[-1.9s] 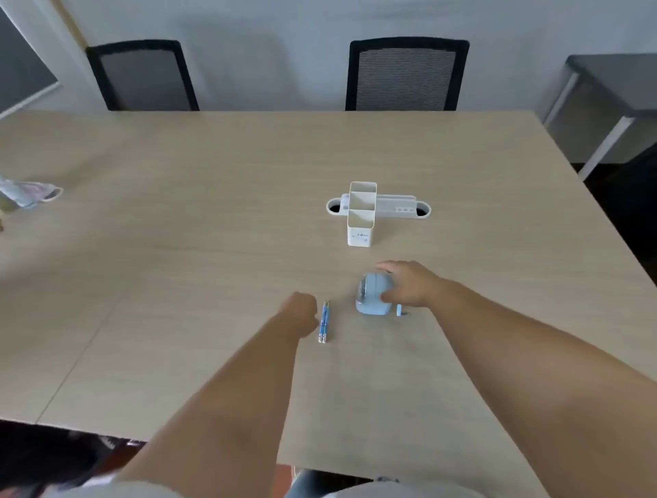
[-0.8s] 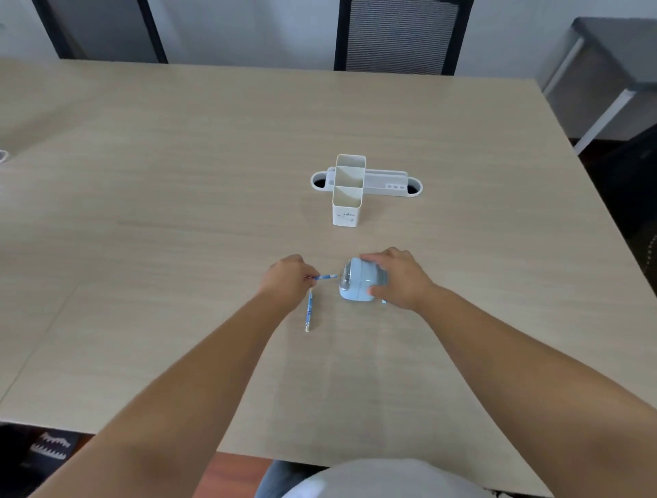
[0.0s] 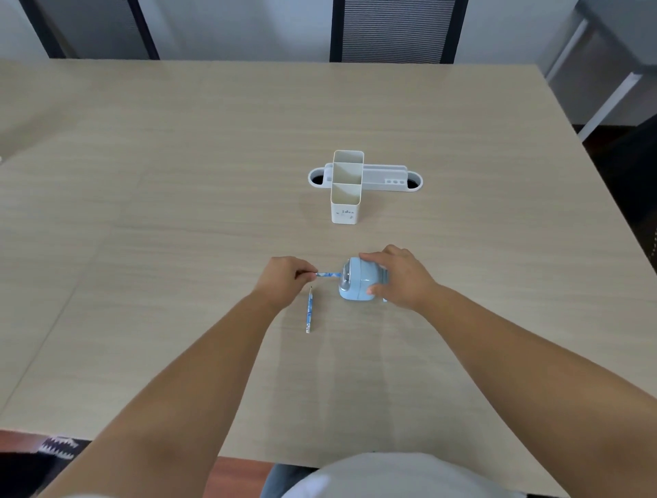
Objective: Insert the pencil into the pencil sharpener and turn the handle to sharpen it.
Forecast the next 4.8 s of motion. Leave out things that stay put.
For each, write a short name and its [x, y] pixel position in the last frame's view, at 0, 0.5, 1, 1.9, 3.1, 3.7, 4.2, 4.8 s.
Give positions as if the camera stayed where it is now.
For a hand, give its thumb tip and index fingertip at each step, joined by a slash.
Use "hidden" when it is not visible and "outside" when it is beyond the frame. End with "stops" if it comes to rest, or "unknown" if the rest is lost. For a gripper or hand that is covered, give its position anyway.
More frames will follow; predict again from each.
light blue crank pencil sharpener: [359, 279] [359, 279] [368, 282] [376, 276] stops
left hand: [311, 275]/[315, 275] [323, 274]/[327, 274] [370, 309]/[369, 243] [367, 293]/[371, 254] [366, 295]/[372, 261] stops
right hand: [369, 288]/[361, 253] [367, 288]/[360, 254] [397, 314]/[397, 293] [393, 271]/[394, 275] [396, 285]/[396, 289] [393, 303]/[396, 309] [400, 263]/[400, 262] [399, 260]/[402, 260]

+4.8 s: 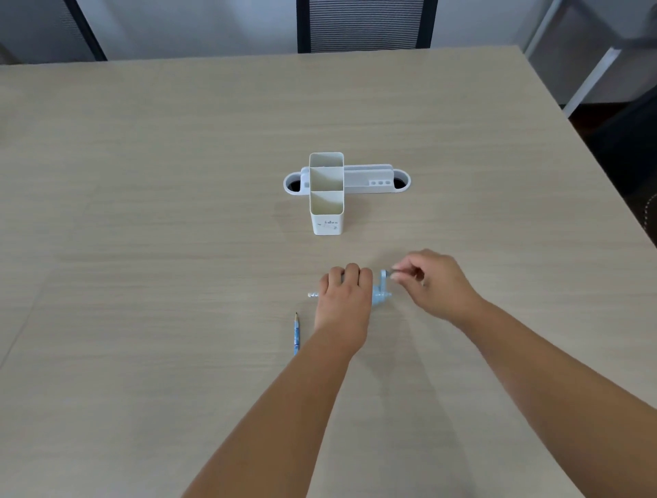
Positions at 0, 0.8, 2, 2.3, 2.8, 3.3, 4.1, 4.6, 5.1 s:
light blue crank pencil sharpener: [374, 295] [373, 293] [373, 291] [372, 294] [372, 293] [373, 294] [372, 293] [372, 297] [348, 299]
left hand: [359, 322]/[361, 282] [357, 321]/[359, 280] [364, 315]/[362, 277] [364, 318]/[362, 277] [366, 314]/[362, 273] [358, 319]/[360, 277] [363, 311]/[361, 273] [379, 320]/[367, 258] [319, 295]/[324, 280]
right hand: [394, 278]/[397, 277] [389, 286]/[389, 291] [396, 300]/[403, 306] [389, 306]/[398, 312] [387, 306]/[395, 308] [388, 315]/[395, 315] [388, 266]/[397, 273] [389, 313]/[391, 310] [344, 307]/[335, 274]

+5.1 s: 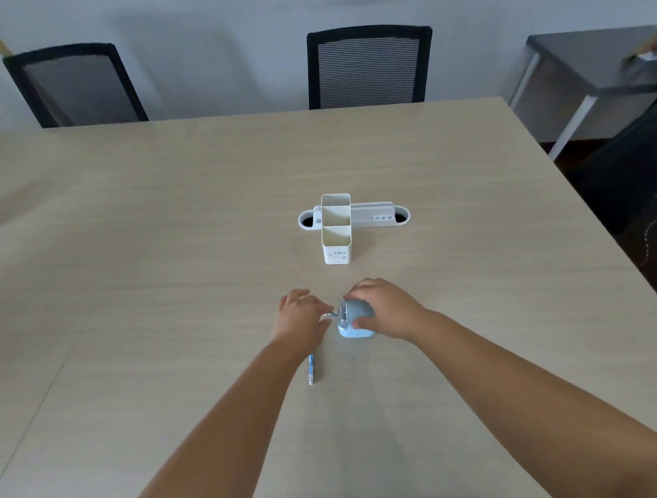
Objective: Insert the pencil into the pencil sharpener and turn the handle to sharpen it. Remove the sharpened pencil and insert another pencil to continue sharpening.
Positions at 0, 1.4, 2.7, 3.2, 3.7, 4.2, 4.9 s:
blue patterned pencil: [328, 316] [284, 338] [294, 334] stops
blue patterned pencil: [311, 369] [311, 369] [310, 351] [314, 325] [319, 319] [325, 316] [326, 318]
left hand: [331, 315]/[335, 303] [295, 354]/[289, 358] [325, 367]/[309, 359] [304, 342]/[313, 331] [304, 320]/[317, 315] [318, 316]/[316, 300] [323, 320]/[325, 321]

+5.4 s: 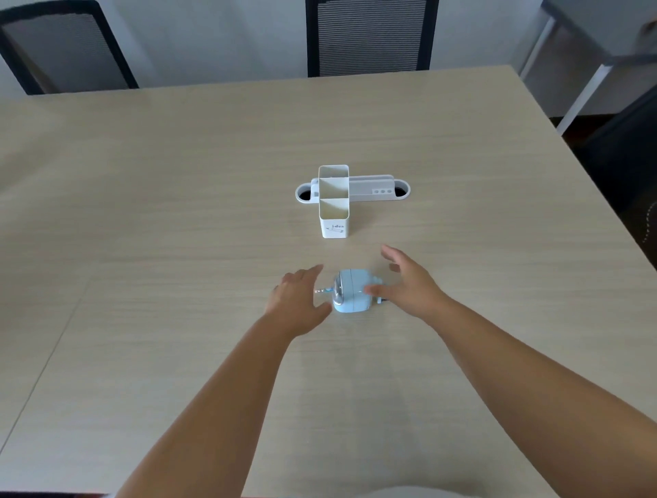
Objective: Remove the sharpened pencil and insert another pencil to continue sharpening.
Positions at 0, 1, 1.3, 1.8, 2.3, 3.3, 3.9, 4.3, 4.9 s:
light blue crank pencil sharpener: [354, 291] [370, 287] stops
left hand: [328, 302]/[319, 264] [370, 309]/[362, 270] [368, 309]/[361, 271] [370, 310]/[361, 271] [369, 308]/[361, 270] [372, 309]/[363, 270] [371, 309]/[363, 271] [372, 308]/[362, 270] [380, 309]/[362, 248]
right hand: [365, 290]/[381, 247] [390, 277]/[388, 274] [389, 304]/[391, 309] [390, 309]/[391, 313] [391, 309]/[392, 313] [393, 293]/[394, 292] [388, 268]/[390, 268] [392, 271]/[392, 270] [389, 313]/[386, 303]

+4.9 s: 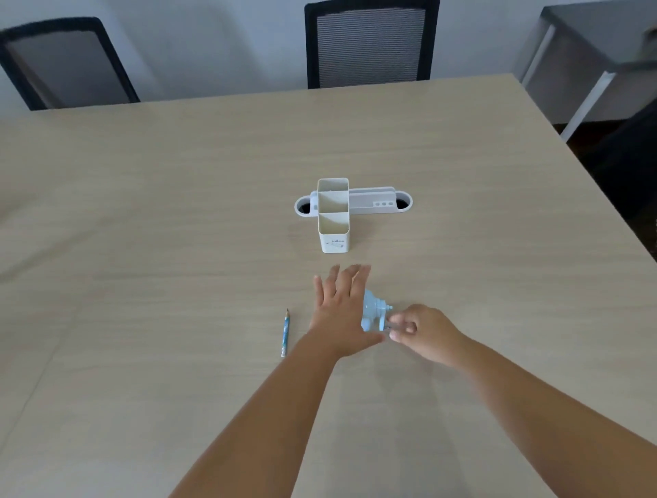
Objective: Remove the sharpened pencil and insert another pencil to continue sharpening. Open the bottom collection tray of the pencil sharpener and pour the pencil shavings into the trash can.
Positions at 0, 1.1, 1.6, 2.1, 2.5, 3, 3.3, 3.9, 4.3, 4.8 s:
blue patterned pencil: hidden [292, 303] [287, 325] stops
light blue crank pencil sharpener: [370, 310] [350, 312] [350, 313] [349, 312] [352, 312] [365, 311] [364, 310] [360, 310] [370, 313] [349, 299]
light blue shavings tray: hidden hidden hidden hidden hidden hidden [378, 324] [381, 319] [419, 334] [556, 434]
left hand: [383, 330]/[363, 265] [276, 319]/[276, 316] [298, 346]/[285, 344] [294, 340]/[287, 335] [316, 313]/[308, 296] [357, 310]/[368, 292] [357, 312]/[369, 294] [358, 313]/[369, 293] [387, 339]/[389, 299] [529, 442]/[558, 396]
right hand: [392, 333]/[389, 322] [359, 313]/[349, 300] [360, 309]/[346, 300] [359, 310]/[347, 298] [381, 327]/[376, 317] [373, 341]/[372, 325] [367, 339]/[376, 332] [385, 335]/[381, 302] [433, 361]/[430, 321] [575, 465]/[581, 430]

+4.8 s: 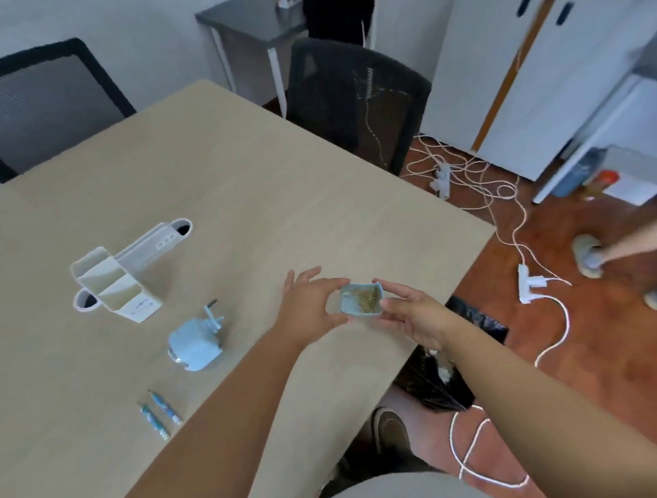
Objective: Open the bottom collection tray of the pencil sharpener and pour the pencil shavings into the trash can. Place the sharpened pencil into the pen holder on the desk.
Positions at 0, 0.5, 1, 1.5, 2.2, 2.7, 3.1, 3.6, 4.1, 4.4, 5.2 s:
light blue crank pencil sharpener: [195, 344] [195, 344] [195, 344] [195, 344] [195, 344] [195, 344] [195, 344] [209, 333] [205, 338] [206, 339] [196, 342]
light blue shavings tray: [361, 299] [515, 296] [566, 337] [545, 332] [531, 317] [550, 306] [470, 252] [293, 312] [235, 325] [226, 335] hidden
left hand: [353, 317]/[348, 277] [467, 303]/[471, 284] [459, 328]/[465, 286] [458, 322]/[466, 283] [459, 323]/[464, 284] [446, 302]/[453, 270] [373, 288]/[368, 257] [228, 346]/[206, 319] [192, 376]/[189, 325] [189, 377]/[188, 325] [151, 434]/[151, 434]
right hand: [378, 306]/[370, 285] [529, 314]/[528, 299] [560, 349]/[575, 343] [544, 346]/[550, 332] [538, 342]/[532, 321] [550, 309]/[558, 304] [489, 253]/[488, 254] [308, 303]/[305, 302] [242, 317]/[238, 316] [245, 329]/[223, 323] [216, 393]/[202, 392]

